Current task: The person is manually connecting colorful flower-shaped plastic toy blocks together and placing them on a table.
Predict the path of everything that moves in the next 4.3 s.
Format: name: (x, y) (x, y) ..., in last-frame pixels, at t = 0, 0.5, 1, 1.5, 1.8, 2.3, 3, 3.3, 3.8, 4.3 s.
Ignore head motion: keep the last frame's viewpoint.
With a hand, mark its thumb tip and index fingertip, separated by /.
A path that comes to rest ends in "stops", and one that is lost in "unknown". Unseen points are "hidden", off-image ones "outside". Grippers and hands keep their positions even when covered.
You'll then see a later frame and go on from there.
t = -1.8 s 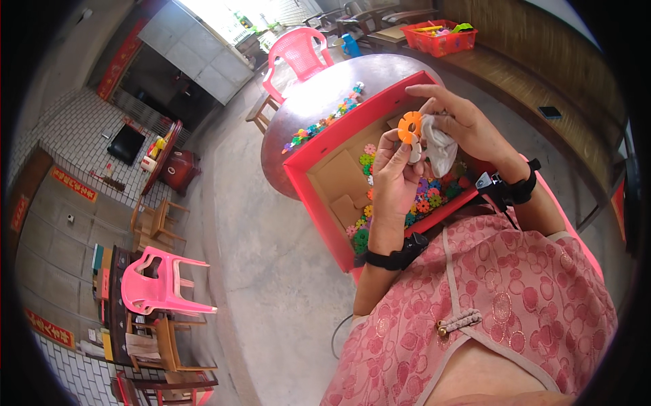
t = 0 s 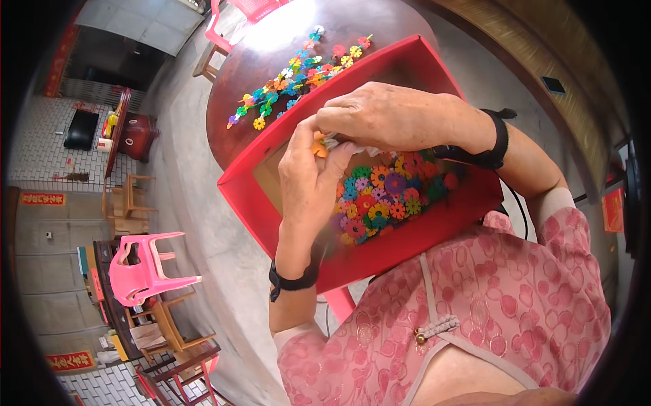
red cardboard box: (361, 171) (361, 171) (361, 171) (361, 171) (361, 171) (361, 171) (374, 192) stops
white wiping cloth: (351, 145) (360, 173) (355, 189) (382, 175) (399, 167) (428, 152) (436, 25) (397, 68) (376, 70) (383, 34)
orange flower-shaped block: (319, 145) (331, 172) (334, 187) (349, 206) hidden hidden hidden hidden hidden hidden
long chain of colorful flower blocks: (300, 79) (300, 79) (300, 79) (300, 79) (300, 79) (300, 79) (300, 79) (300, 79) (286, 76) (290, 55)
red flower-shaped block: hidden hidden hidden hidden hidden hidden hidden hidden (359, 57) (363, 15)
left hand: (349, 140)/(324, 115) (356, 169)/(350, 150) (335, 176)/(354, 173) (376, 205)/(361, 175) (378, 238)/(370, 212) (317, 235)/(288, 192) (248, 210)/(231, 190) (247, 217)/(233, 195) (254, 220)/(233, 196) (256, 218)/(233, 195)
right hand: (352, 146)/(318, 128) (352, 175)/(352, 146) (375, 190)/(326, 169) (380, 202)/(365, 180) (390, 234)/(378, 228) (432, 169)/(396, 133) (410, 14)/(398, 6) (388, 71)/(371, 69) (360, 64)/(352, 59) (363, 22)/(356, 19)

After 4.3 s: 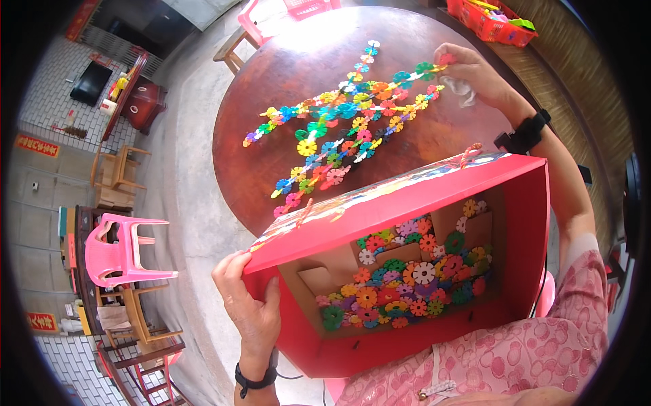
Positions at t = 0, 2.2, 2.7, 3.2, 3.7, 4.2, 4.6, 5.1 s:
red cardboard box: (403, 264) (404, 265) (402, 260) (399, 260) (403, 251) (403, 257) (396, 279) (396, 279)
white wiping cloth: (460, 90) (505, 80) (500, 81) (566, 96) hidden (543, 401) (471, 297) (480, 259)
long chain of colorful flower blocks: (372, 96) (411, 76) (408, 78) (433, 42) hidden hidden (453, 370) (445, 316)
red flower-shaped block: (446, 60) (499, 43) (494, 47) (570, 55) hidden (567, 385) (453, 254) (441, 229)
yellow flower-shaped block: (436, 68) (488, 50) (483, 54) (558, 54) hidden (543, 395) (440, 271) (431, 245)
left hand: (270, 277)/(249, 252) (271, 276)/(244, 249) (270, 268)/(246, 242) (268, 258)/(247, 232) (255, 248)/(252, 220) (248, 248)/(235, 220) (464, 276)/(455, 228) (453, 253)/(451, 225)
right hand: (442, 68)/(436, 62) (492, 44)/(488, 36) (489, 52)/(483, 43) (560, 49)/(556, 35) unknown

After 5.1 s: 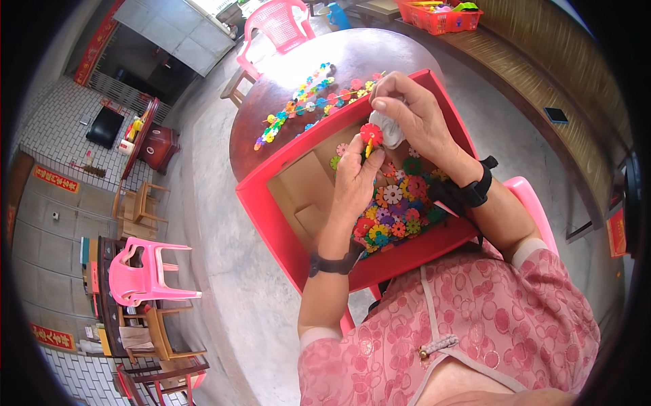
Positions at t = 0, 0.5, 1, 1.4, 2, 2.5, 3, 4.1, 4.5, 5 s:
red cardboard box: (358, 185) (358, 181) (367, 181) (398, 186) (400, 183) stops
white wiping cloth: (388, 127) (384, 120) (390, 110) (404, 108) (425, 108) (401, 128) (396, 118) (402, 118) (406, 121) (404, 112)
long chain of colorful flower blocks: (368, 157) (404, 198) (390, 208) (421, 200) (450, 178) (415, 151) (399, 148) (403, 147) (411, 149) (395, 174)
red flower-shaped block: (371, 134) (435, 188) (475, 215) (479, 196) (485, 156) (429, 127) hidden hidden (416, 129) (398, 125)
yellow flower-shaped block: (369, 147) (429, 192) hidden hidden hidden (420, 136) (395, 134) hidden hidden (392, 134)
left hand: (383, 145)/(382, 134) (432, 205)/(421, 187) (458, 222)/(462, 210) (491, 217)/(496, 208) (491, 174)/(478, 161) (438, 136)/(432, 146) (414, 129)/(415, 139) (417, 133)/(404, 117) (422, 140)/(412, 122) (399, 134)/(410, 133)
right hand: (374, 100)/(378, 99) (364, 100)/(364, 93) (364, 97)/(363, 89) (376, 98)/(373, 89) (403, 85)/(406, 85) (402, 108)/(398, 114) (407, 115)/(385, 100) (408, 119)/(394, 108) (409, 112)/(408, 108) (415, 111)/(390, 102)

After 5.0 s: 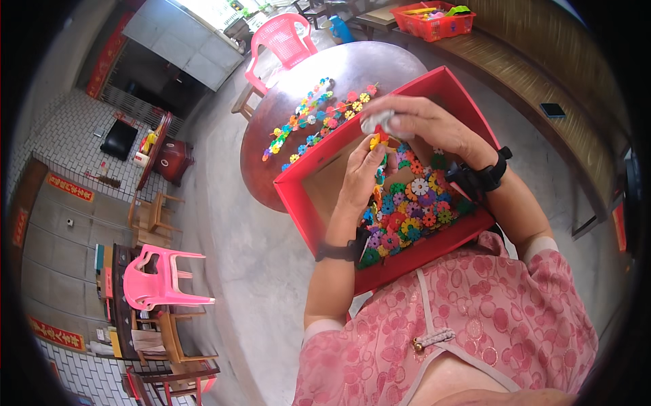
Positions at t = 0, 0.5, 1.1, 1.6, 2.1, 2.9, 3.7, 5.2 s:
white wiping cloth: (380, 122) (387, 122) (386, 124) (379, 119) (392, 106) (388, 123) stops
long chain of colorful flower blocks: (379, 178) (385, 177) (378, 170) (375, 167) (379, 158) (381, 161) (371, 162) (378, 155)
left hand: (380, 141)/(393, 140) (400, 146)/(394, 138) (394, 150)/(385, 134) (383, 144)/(382, 137) (389, 143)/(382, 135) (394, 147)/(394, 139) (388, 148)/(371, 119) (389, 144)/(387, 140)
right hand: (389, 120)/(368, 114) (384, 123)/(386, 119) (389, 129)/(379, 118) (381, 116)/(373, 115) (388, 104)/(387, 110) (388, 122)/(379, 125) (384, 123)/(378, 119) (386, 117)/(376, 111)

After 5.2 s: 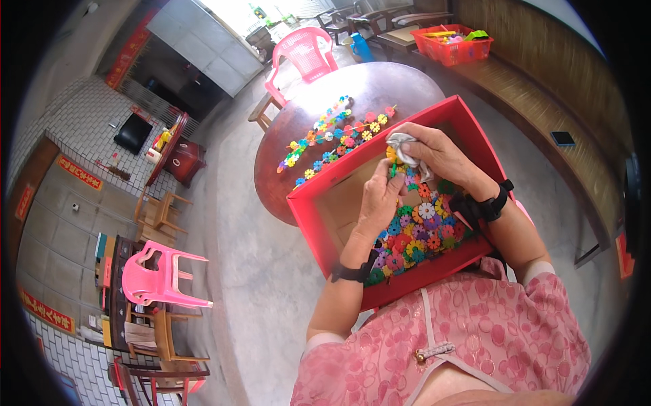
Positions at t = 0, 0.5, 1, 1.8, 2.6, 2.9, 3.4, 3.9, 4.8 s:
white wiping cloth: (405, 149) (404, 146) (401, 147) (411, 137) (411, 148) (415, 151) (407, 157) (435, 127) (398, 174)
long chain of colorful flower blocks: (393, 178) (402, 181) (402, 180) (401, 181) (393, 202) (393, 202) (398, 183) (389, 194) (389, 214)
yellow flower-shaped block: (392, 154) (405, 162) (406, 161) (407, 159) (395, 153) (398, 155) (410, 140) (422, 125) hidden
left hand: (404, 168)/(402, 163) (412, 174)/(407, 168) (407, 176)/(401, 162) (411, 174)/(400, 155) (403, 171)/(405, 167) (402, 171)/(406, 169) (416, 177)/(406, 162) (400, 174)/(404, 161) (406, 178)/(409, 179)
right hand: (403, 141)/(394, 135) (399, 144)/(403, 138) (399, 150)/(398, 142) (406, 129)/(397, 126) (400, 150)/(399, 135) (404, 157)/(402, 145) (394, 156)/(404, 148) (427, 101)/(422, 111) (394, 175)/(394, 163)

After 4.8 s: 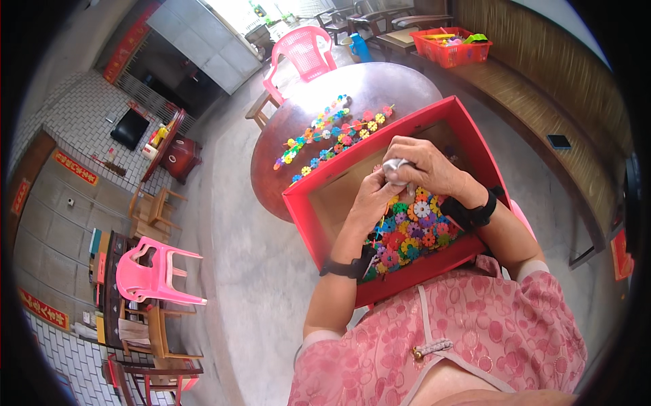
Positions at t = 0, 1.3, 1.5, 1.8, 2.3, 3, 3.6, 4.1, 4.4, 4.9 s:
white wiping cloth: (397, 171) (396, 189) (395, 184) (393, 172) (399, 169) (398, 162) (397, 161) (399, 166) (397, 167) (404, 170)
long chain of colorful flower blocks: (387, 211) (383, 227) (385, 222) (385, 189) (388, 192) (391, 183) (389, 210) (391, 197) (388, 192) (388, 214)
left hand: (405, 175)/(407, 177) (400, 211)/(399, 209) (407, 202)/(408, 200) (400, 180)/(391, 169) (398, 172)/(397, 170) (406, 178)/(398, 169) (399, 177)/(383, 165) (403, 177)/(394, 170) (406, 181)/(397, 167) (403, 181)/(413, 181)
right hand: (392, 172)/(393, 160) (400, 198)/(393, 185) (396, 190)/(400, 177) (389, 169)/(396, 161) (396, 168)/(394, 158) (395, 153)/(398, 154) (393, 162)/(394, 150) (395, 167)/(395, 153) (396, 170)/(393, 160) (397, 171)/(390, 164)

